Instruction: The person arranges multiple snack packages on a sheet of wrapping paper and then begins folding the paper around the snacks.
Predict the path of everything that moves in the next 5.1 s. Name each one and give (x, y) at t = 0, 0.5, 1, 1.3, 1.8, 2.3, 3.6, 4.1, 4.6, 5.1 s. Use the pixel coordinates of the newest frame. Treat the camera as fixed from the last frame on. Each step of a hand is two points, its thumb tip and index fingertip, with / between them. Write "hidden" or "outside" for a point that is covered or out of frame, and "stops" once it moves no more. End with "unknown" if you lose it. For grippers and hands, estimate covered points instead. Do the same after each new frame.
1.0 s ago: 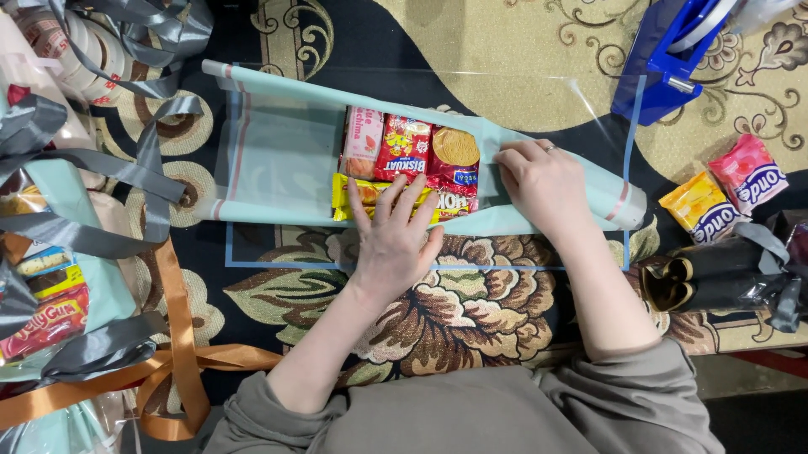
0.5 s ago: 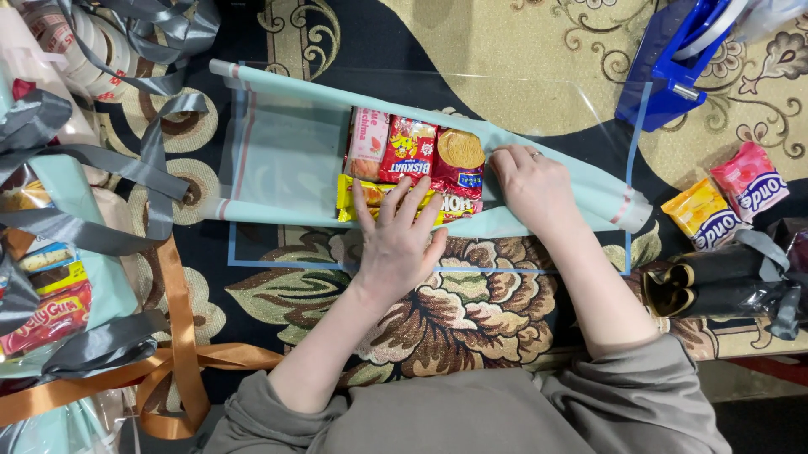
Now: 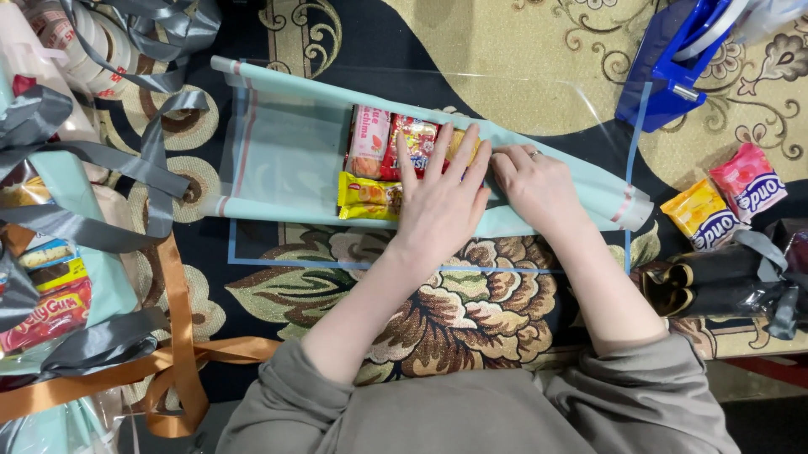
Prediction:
left hand: (482, 185)/(488, 145) (480, 186)/(481, 147) (478, 186)/(479, 147) (479, 184)/(481, 147) (477, 185)/(479, 148) (477, 185)/(478, 148) (477, 189)/(478, 149) (470, 219)/(475, 152) stops
right hand: (497, 164)/(500, 159) (504, 158)/(507, 161) (496, 169)/(484, 163) (508, 179)/(484, 173) (515, 186)/(482, 179) (497, 206)/(491, 196) (516, 251)/(513, 246) (506, 209)/(503, 206) (487, 198)/(484, 192) (495, 220)/(488, 213)

